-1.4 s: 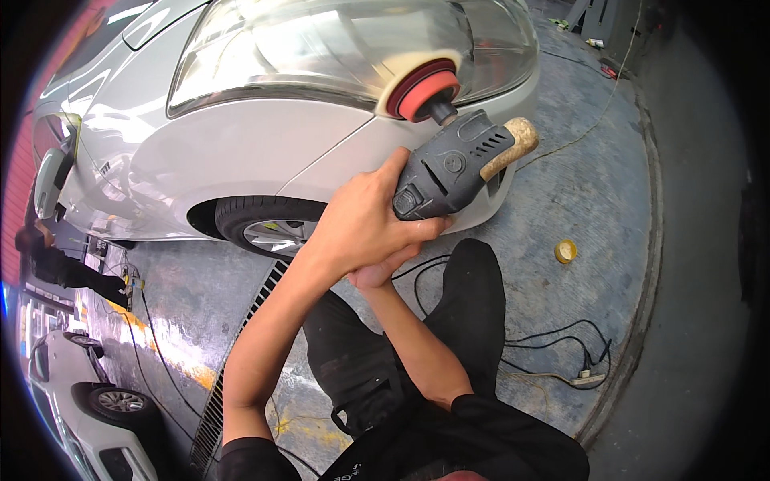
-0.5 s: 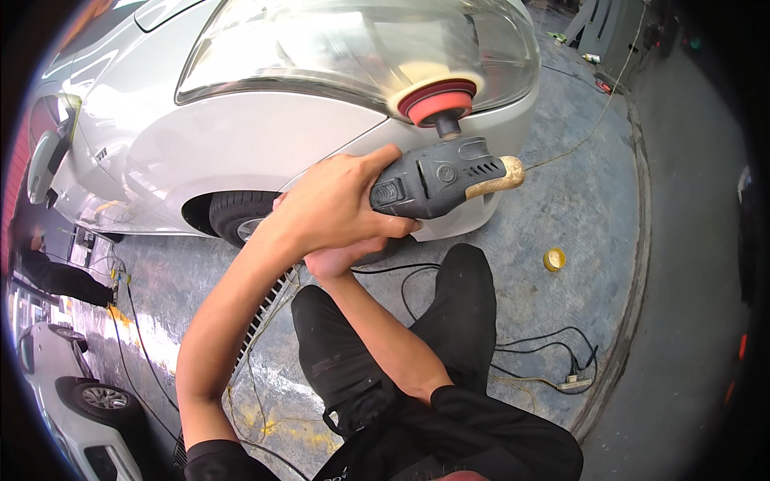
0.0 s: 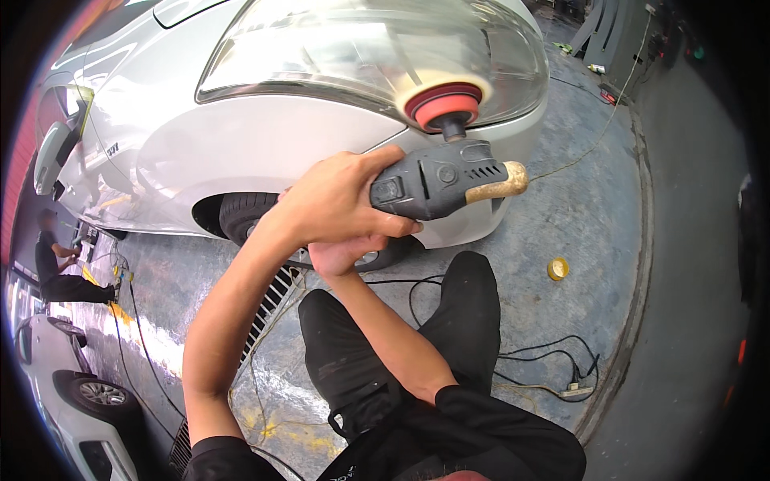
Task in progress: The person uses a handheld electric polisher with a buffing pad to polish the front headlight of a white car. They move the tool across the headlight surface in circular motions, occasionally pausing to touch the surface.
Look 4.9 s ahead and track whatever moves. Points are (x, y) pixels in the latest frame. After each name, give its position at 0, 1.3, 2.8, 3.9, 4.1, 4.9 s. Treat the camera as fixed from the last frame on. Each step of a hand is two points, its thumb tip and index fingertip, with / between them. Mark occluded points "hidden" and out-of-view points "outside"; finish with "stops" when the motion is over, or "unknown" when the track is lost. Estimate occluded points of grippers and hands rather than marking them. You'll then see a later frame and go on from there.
gray electric polisher with red buffing pad: (442, 178) (382, 159) (378, 164) (404, 178) (366, 173) (417, 187)
left hand: (397, 226)/(385, 178) (364, 218)/(346, 171) (339, 211)/(330, 154) (358, 220)/(349, 161) (318, 214)/(311, 153) (370, 224)/(365, 161)
right hand: (382, 219)/(348, 173) (343, 207)/(310, 168) (324, 192)/(291, 149) (338, 220)/(295, 156) (302, 219)/(259, 160) unknown

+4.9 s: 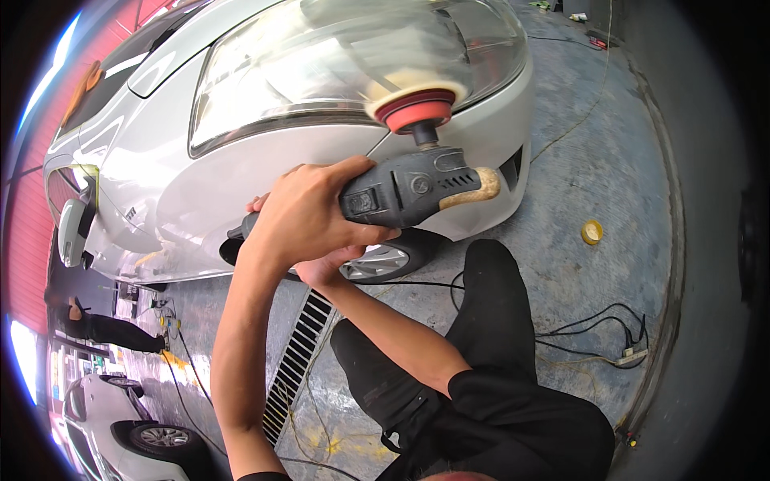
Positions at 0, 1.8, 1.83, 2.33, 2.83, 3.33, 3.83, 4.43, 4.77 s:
gray electric polisher with red buffing pad: (415, 186) (411, 185) (415, 185) (444, 178) (290, 178) (466, 144) (344, 146) (451, 133) (468, 105)
left hand: (376, 234)/(358, 173) (381, 230)/(359, 178) (383, 229)/(361, 178) (417, 226)/(389, 175) (317, 236)/(298, 183) (480, 201)/(441, 170) (374, 203)/(351, 175) (492, 190)/(453, 160) (508, 160)/(469, 139)

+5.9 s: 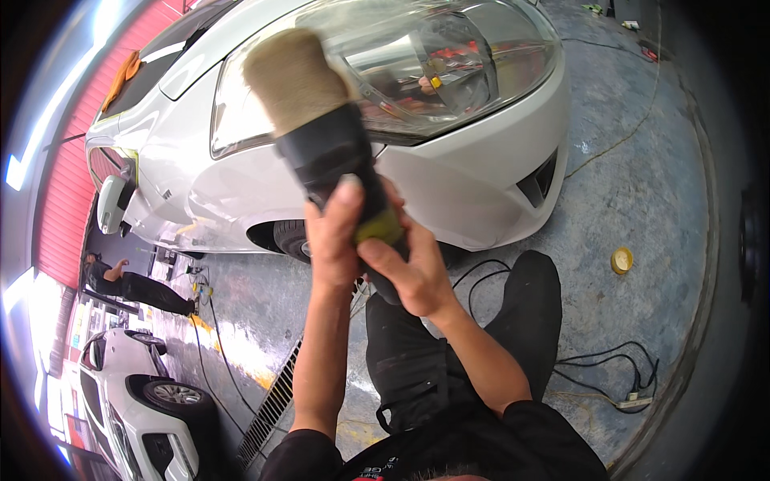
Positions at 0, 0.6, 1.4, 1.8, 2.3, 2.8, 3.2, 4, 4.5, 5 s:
gray electric polisher with red buffing pad: (325, 144) (467, 129) (282, 154) (357, 143) (529, 139) (484, 172) (544, 148) (525, 170) (398, 200) (522, 168)
left hand: (345, 183)/(378, 171) (496, 193)/(474, 173) (280, 191)/(333, 164) (383, 181)/(402, 163) (558, 196)/(515, 174) (513, 226)/(472, 178) (553, 205)/(507, 178) (502, 227)/(467, 183) (420, 253)/(382, 206) (509, 225)/(469, 185)
right hand: (366, 246)/(363, 220) (466, 243)/(438, 211) (316, 252)/(323, 218) (393, 246)/(382, 220) (535, 232)/(501, 190) (472, 256)/(454, 213) (527, 224)/(501, 186) (445, 229)/(416, 198) (380, 261)/(350, 225) (470, 231)/(417, 208)

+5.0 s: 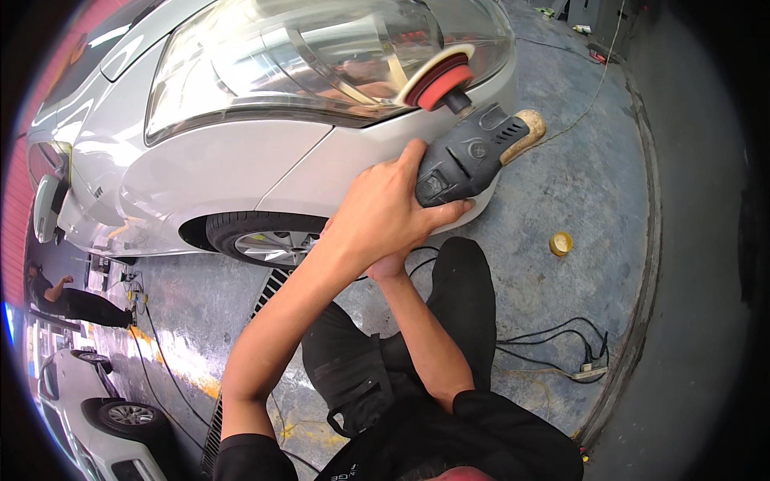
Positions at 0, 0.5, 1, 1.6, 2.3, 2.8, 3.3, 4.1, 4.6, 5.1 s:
gray electric polisher with red buffing pad: (469, 155) (430, 170) (342, 179) (232, 172) (338, 197) (337, 195) (343, 197) (223, 192) (235, 193) (266, 198)
left hand: (458, 210)/(417, 171) (422, 226)/(381, 182) (364, 234)/(323, 189) (276, 211)/(259, 193) (298, 243)/(298, 185) (296, 244)/(289, 188) (299, 244)/(296, 184) (224, 239)/(211, 191) (226, 240)/(219, 187) (245, 248)/(244, 188)
right hand: (413, 218)/(357, 196) (381, 229)/(323, 205) (322, 245)/(293, 211) (235, 254)/(239, 200) (368, 225)/(358, 196) (368, 216)/(351, 191) (372, 216)/(351, 192) (387, 160)/(364, 131) (388, 154)/(368, 131) (380, 150)/(358, 125)

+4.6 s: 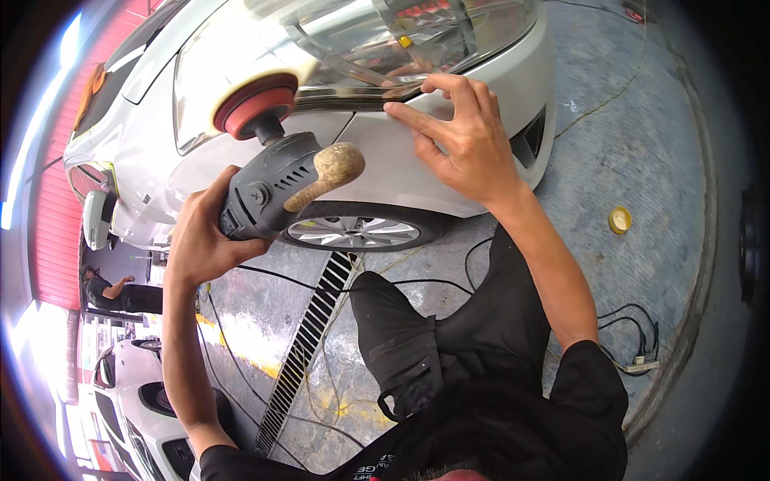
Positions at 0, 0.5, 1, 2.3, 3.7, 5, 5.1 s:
gray electric polisher with red buffing pad: (267, 189) (297, 191) (370, 187) (343, 184) (259, 175) (283, 152) (256, 156)
left hand: (263, 235)/(252, 185) (280, 241)/(274, 184) (312, 228)/(320, 166) (313, 228)/(307, 167) (303, 210)/(289, 190) (327, 184)/(336, 170) (294, 186)/(303, 150)
right hand: (419, 134)/(392, 112) (408, 130)/(380, 108) (415, 245)/(409, 193) (361, 206)/(371, 170) (306, 252)/(318, 182) (311, 247)/(339, 163) (301, 248)/(322, 168)

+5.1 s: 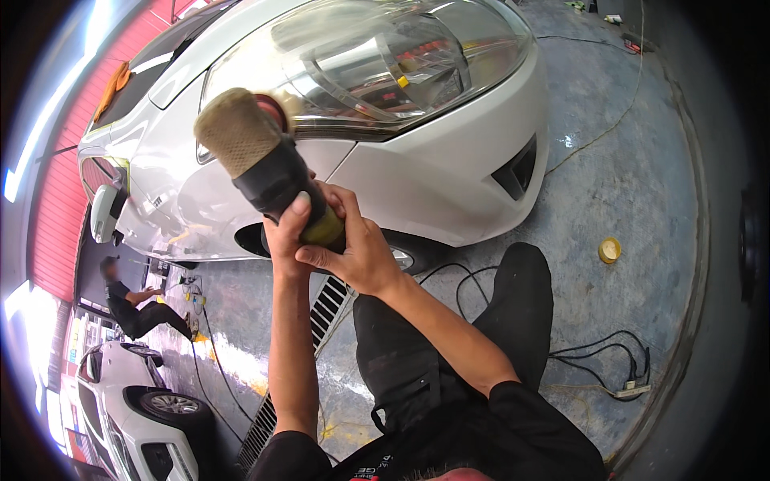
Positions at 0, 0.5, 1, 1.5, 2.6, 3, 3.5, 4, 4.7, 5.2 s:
gray electric polisher with red buffing pad: (271, 172) (460, 144) (458, 143) (399, 160) (405, 156) (464, 134) (254, 171) (257, 175) (319, 175) (203, 262)
left hand: (302, 201)/(312, 172) (489, 200)/(454, 170) (484, 202)/(447, 165) (430, 211)/(406, 177) (430, 204)/(413, 181) (496, 187)/(465, 158) (267, 201)/(297, 172) (272, 210)/(302, 178) (279, 207)/(323, 180) (208, 306)/(235, 240)
right hand: (303, 256)/(327, 190) (462, 223)/(438, 189) (459, 222)/(432, 190) (405, 241)/(397, 195) (413, 243)/(410, 189) (470, 223)/(449, 187) (299, 244)/(317, 185) (304, 250)/(319, 191) (325, 255)/(343, 192) (278, 274)/(281, 204)

